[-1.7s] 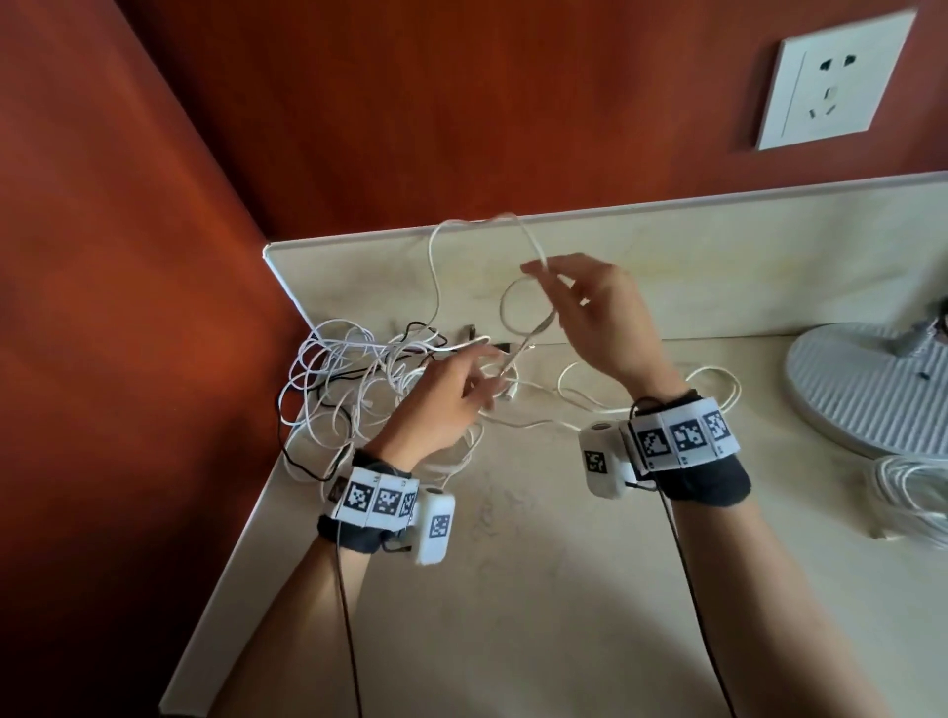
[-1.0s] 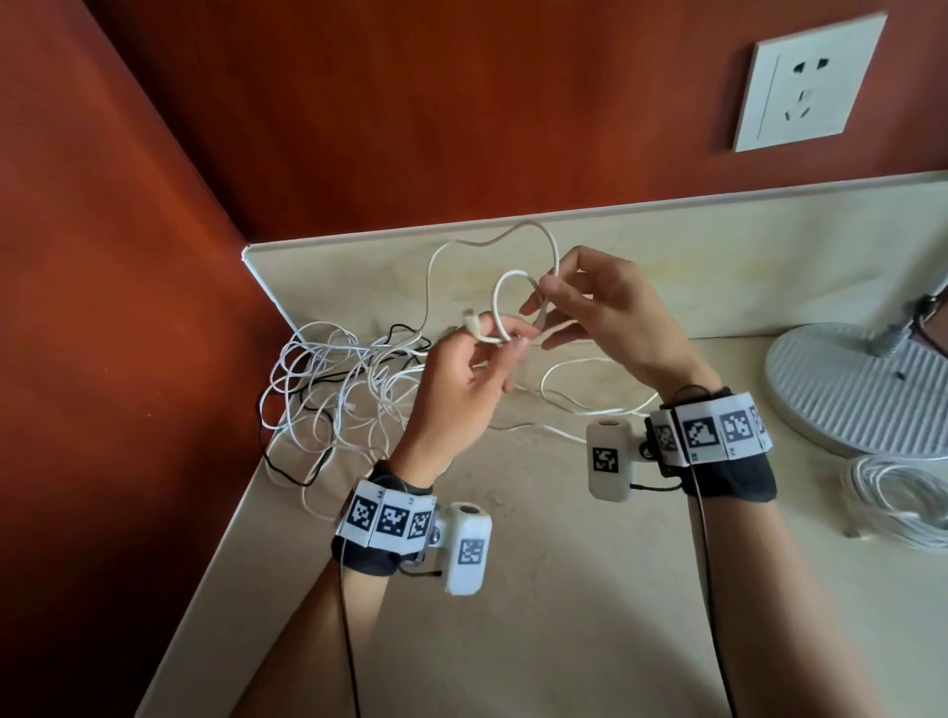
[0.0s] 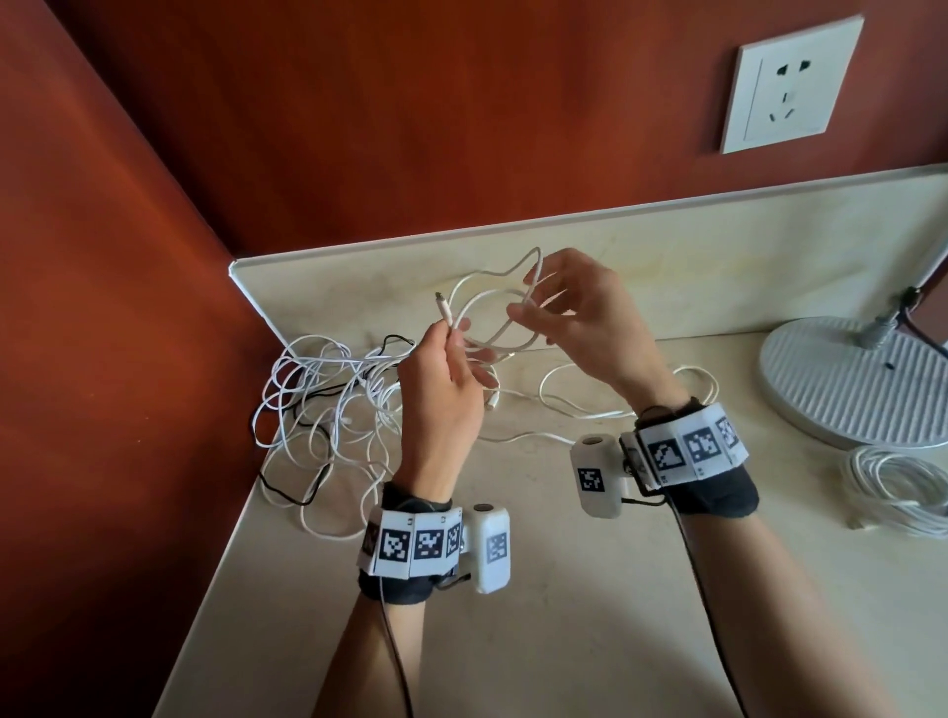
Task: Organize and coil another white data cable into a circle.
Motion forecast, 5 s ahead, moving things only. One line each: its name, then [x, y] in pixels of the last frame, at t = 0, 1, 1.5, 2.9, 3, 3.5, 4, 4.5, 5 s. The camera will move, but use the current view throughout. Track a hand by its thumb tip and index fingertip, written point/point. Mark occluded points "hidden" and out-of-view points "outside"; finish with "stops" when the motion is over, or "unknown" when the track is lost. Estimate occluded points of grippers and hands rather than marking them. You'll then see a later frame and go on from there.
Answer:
white data cable: [511, 293] [492, 312] [507, 386] [512, 302] [495, 302] [493, 318] [492, 321] [502, 296] [548, 213]
left hand: [448, 333]/[475, 329] [493, 392]/[494, 424] [484, 370]/[479, 355] [432, 359]/[432, 372] [367, 351]/[382, 373] [493, 340]/[471, 311] [389, 331]/[374, 285] [421, 296]/[438, 271] [524, 289]/[517, 256]
right hand: [510, 310]/[534, 292] [583, 256]/[568, 273] [528, 303]/[513, 345] [570, 268]/[547, 285] [564, 273]/[547, 291] [508, 335]/[486, 331] [525, 319]/[542, 347] [537, 314]/[551, 341] [578, 266]/[594, 311]

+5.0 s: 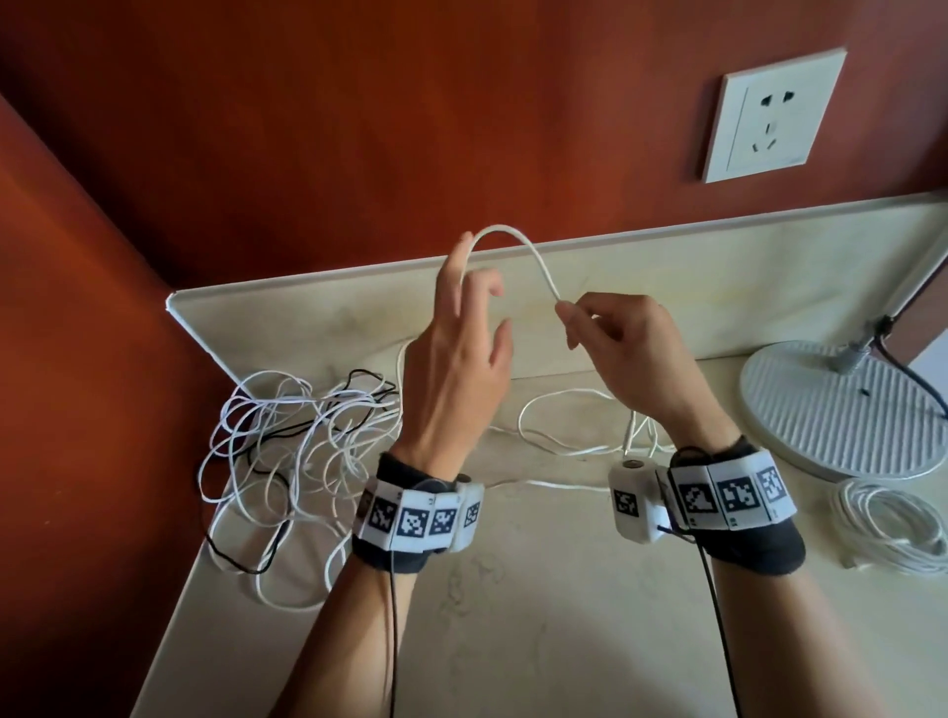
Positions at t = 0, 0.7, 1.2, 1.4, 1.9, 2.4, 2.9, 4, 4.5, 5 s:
white data cable: [530, 247] [530, 249] [462, 347] [462, 364] [480, 364] [509, 397] [512, 421] [486, 342] [476, 388] [524, 359]
left hand: [506, 328]/[498, 294] [501, 319]/[524, 298] [449, 266]/[481, 322] [459, 284]/[502, 296] [448, 269]/[510, 319] [574, 428]/[550, 389] [570, 489]/[531, 443] [477, 326]/[512, 426] [456, 301]/[504, 402] [489, 326]/[479, 419]
right hand: [564, 303]/[582, 351] [553, 288]/[541, 320] [491, 358]/[492, 412] [491, 374]/[525, 427] [528, 375]/[533, 408] [564, 338]/[559, 342] [519, 345]/[517, 342] [510, 379]/[520, 393] [526, 310]/[519, 328] [556, 281]/[537, 319]

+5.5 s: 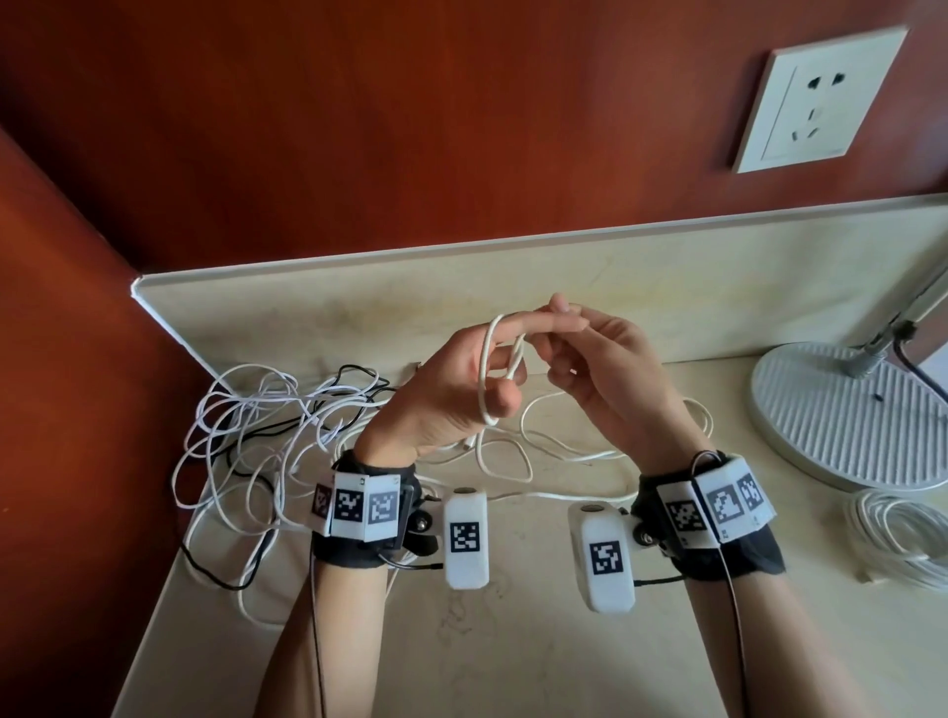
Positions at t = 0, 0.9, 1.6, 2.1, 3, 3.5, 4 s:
white data cable: [486, 370] [431, 366] [430, 375] [464, 375] [503, 415] [529, 405] [530, 360]
left hand: [521, 350]/[577, 310] [346, 266]/[476, 310] [473, 332]/[411, 338] [499, 368]/[446, 377] [514, 364]/[463, 405] [522, 405]/[513, 415] [522, 341]/[509, 329]
right hand: [558, 303]/[542, 337] [471, 384]/[485, 432] [509, 414]/[477, 401] [475, 388]/[483, 405] [512, 364]/[499, 371] [507, 384]/[493, 341] [575, 311]/[579, 325]

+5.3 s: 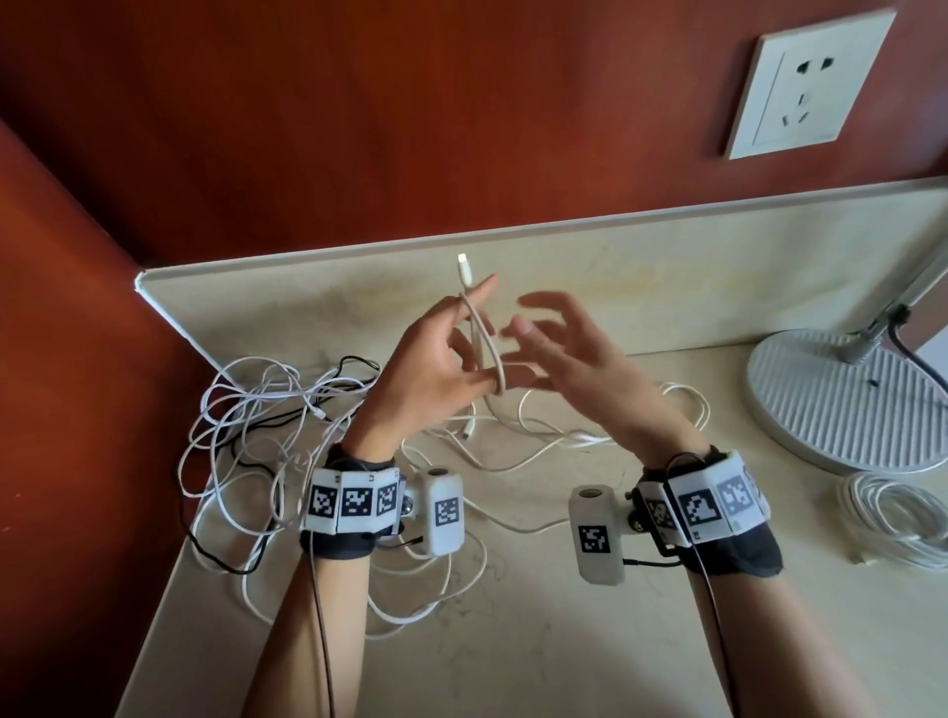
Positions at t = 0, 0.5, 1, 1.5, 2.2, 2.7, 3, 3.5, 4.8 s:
white data cable: [489, 348] [470, 373] [548, 426] [437, 345] [440, 360] [467, 391] [533, 437] [514, 429] [456, 370]
left hand: [532, 378]/[496, 275] [499, 391]/[465, 318] [588, 511]/[567, 440] [486, 319]/[473, 313] [483, 335]/[418, 347] [503, 371]/[436, 368] unknown
right hand: [518, 325]/[514, 320] [505, 381]/[513, 400] [548, 323]/[553, 337] [477, 343]/[471, 373] [480, 390]/[489, 416] [503, 376]/[502, 391] [514, 372]/[516, 359] [529, 378]/[538, 383] [533, 345]/[524, 372]

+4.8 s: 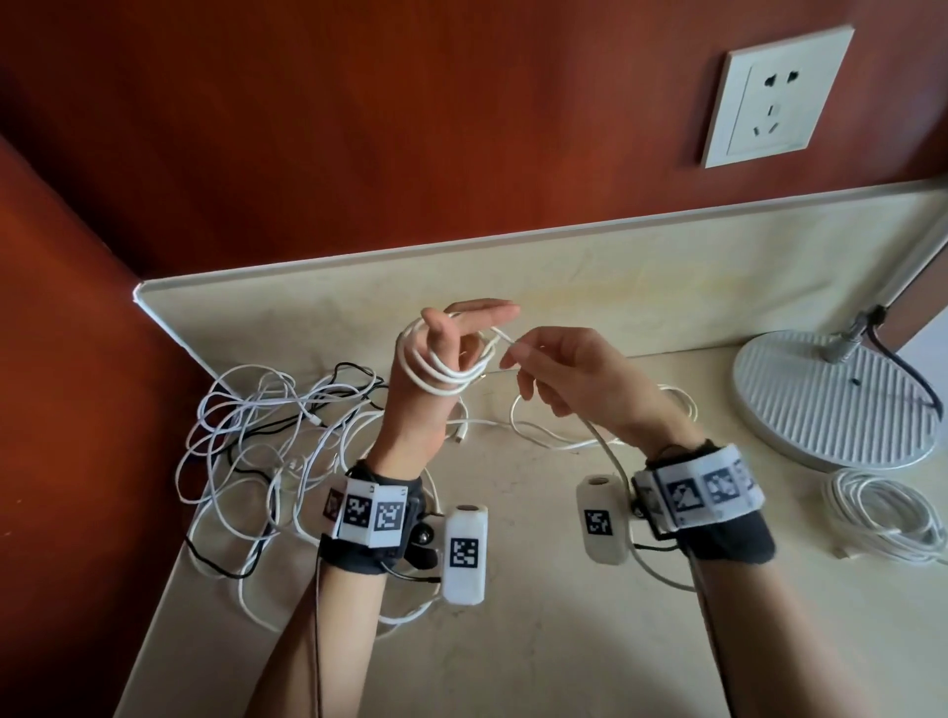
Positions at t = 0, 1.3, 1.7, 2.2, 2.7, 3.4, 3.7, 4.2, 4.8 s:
white data cable: [444, 373] [437, 376] [396, 362] [450, 460] [439, 454] [385, 373] [407, 381] [457, 467] [463, 486]
left hand: [419, 298]/[511, 314] [474, 314]/[463, 373] [431, 317]/[391, 333] [509, 518]/[513, 421] [492, 483]/[524, 401] [361, 300]/[456, 325] [453, 356]/[402, 389] [488, 492]/[458, 457] [536, 570]/[530, 456]
right hand: [520, 349]/[512, 375] [565, 310]/[548, 316] [456, 439]/[448, 470] [473, 418]/[489, 398] [466, 395]/[466, 432] [445, 427]/[416, 448] [456, 444]/[470, 462] [458, 472]/[509, 439] [493, 413]/[488, 404]

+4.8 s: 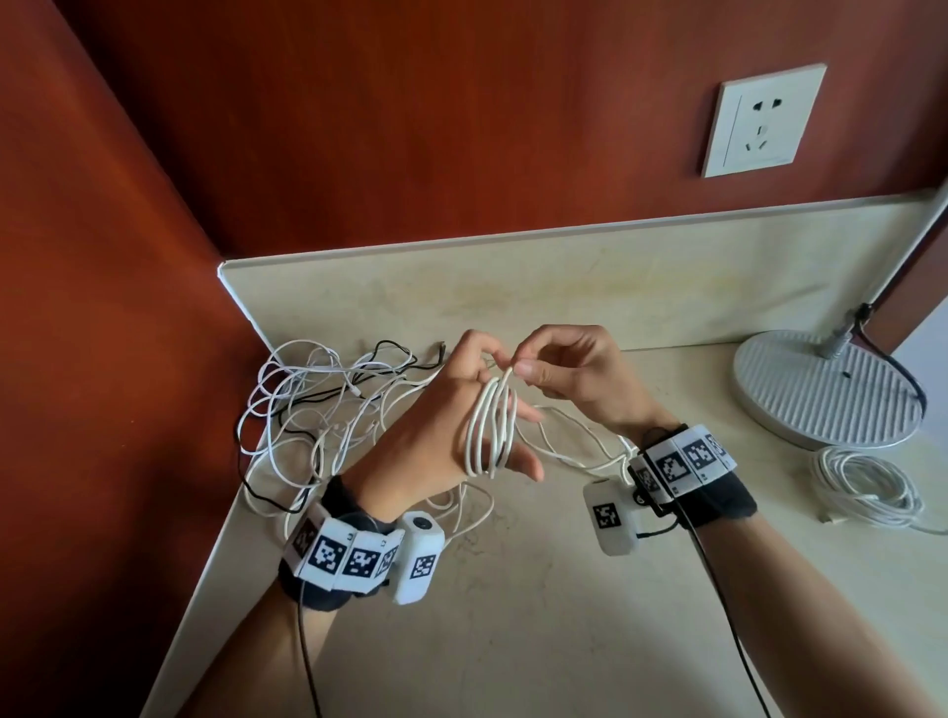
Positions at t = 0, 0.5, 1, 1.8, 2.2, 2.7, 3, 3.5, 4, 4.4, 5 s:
white data cable: [492, 422] [454, 400] [437, 367] [477, 430] [491, 442] [466, 395] [407, 354] [491, 390] [455, 357] [377, 337] [371, 333]
left hand: [550, 480]/[549, 392] [478, 347]/[520, 357] [470, 329]/[465, 344] [514, 463]/[492, 404] [522, 444]/[523, 415] [481, 342]/[533, 368] [393, 299]/[476, 332] [537, 384]/[519, 390] [450, 291]/[500, 336] [356, 280]/[396, 313] [336, 265]/[382, 310]
right hand: [518, 370]/[513, 363] [490, 383]/[486, 419] [477, 416]/[477, 433] [500, 429]/[535, 399] [524, 396]/[526, 381] [505, 416]/[518, 428] [552, 407]/[546, 415] [527, 349]/[524, 363] [533, 404]/[531, 306] [599, 397]/[597, 369] [564, 409]/[557, 425]

